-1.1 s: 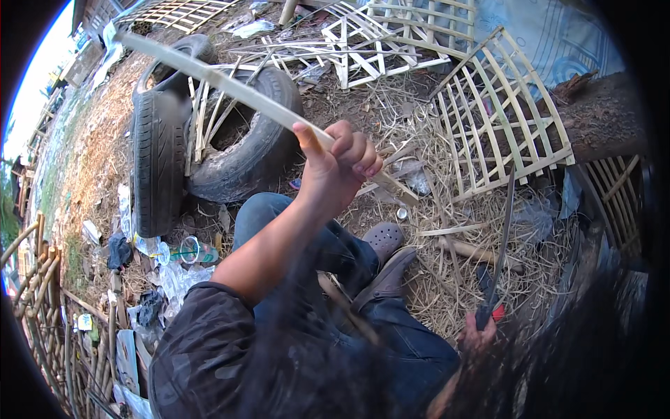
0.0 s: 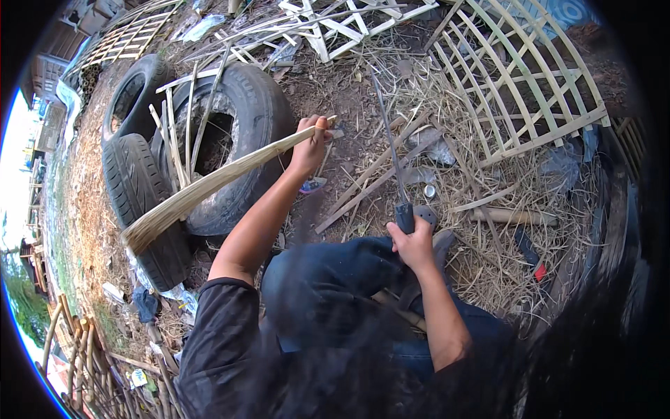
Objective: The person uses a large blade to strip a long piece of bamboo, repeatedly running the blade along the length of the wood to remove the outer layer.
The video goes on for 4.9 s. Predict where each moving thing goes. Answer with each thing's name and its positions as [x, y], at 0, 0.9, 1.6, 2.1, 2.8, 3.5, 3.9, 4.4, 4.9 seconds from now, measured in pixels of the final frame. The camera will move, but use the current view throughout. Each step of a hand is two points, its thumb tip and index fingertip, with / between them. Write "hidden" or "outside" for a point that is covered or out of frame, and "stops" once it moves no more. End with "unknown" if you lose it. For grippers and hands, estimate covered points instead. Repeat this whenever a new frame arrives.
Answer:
long bamboo strip: [236, 170] [261, 151] [272, 94] [264, 112] [276, 91] [291, 78] [290, 75] [252, 62] [282, 113]
machete with dark handle: [393, 152] [356, 159] [362, 157] [351, 159] [361, 162] [361, 160] [360, 155] [362, 142] [366, 159]
left hand: [323, 119]/[324, 127] [336, 139]/[324, 130] [351, 116]/[332, 121] [326, 111]/[323, 124] [340, 108]/[325, 113] [352, 109]/[333, 107] [348, 118]/[327, 80] [293, 219]/[248, 165] [291, 189]/[276, 164]
right hand: [391, 224]/[398, 232] [366, 208]/[372, 215] [367, 208]/[373, 215] [367, 212]/[371, 215] [375, 211]/[379, 215] [375, 213]/[379, 217] [374, 210]/[378, 217] stops

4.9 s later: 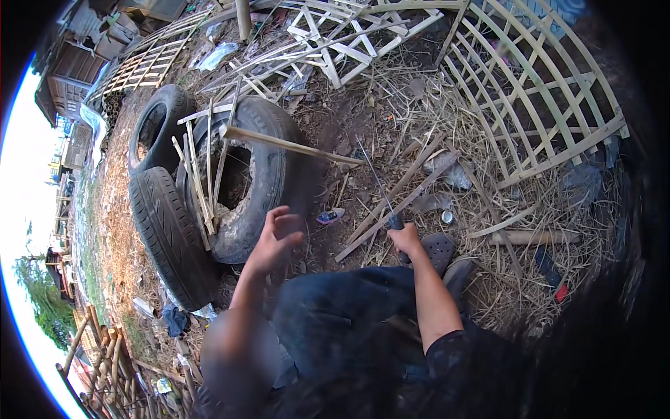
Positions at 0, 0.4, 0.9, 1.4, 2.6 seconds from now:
long bamboo strip: [293, 147] [306, 102] [328, 97] [316, 101] hidden
machete with dark handle: [379, 186] [382, 190] [383, 184] [384, 189] [357, 144]
left hand: [299, 231]/[285, 205] [356, 139]/[320, 77] [353, 90]/[337, 111] [322, 85]/[327, 106] [399, 289]/[380, 232]

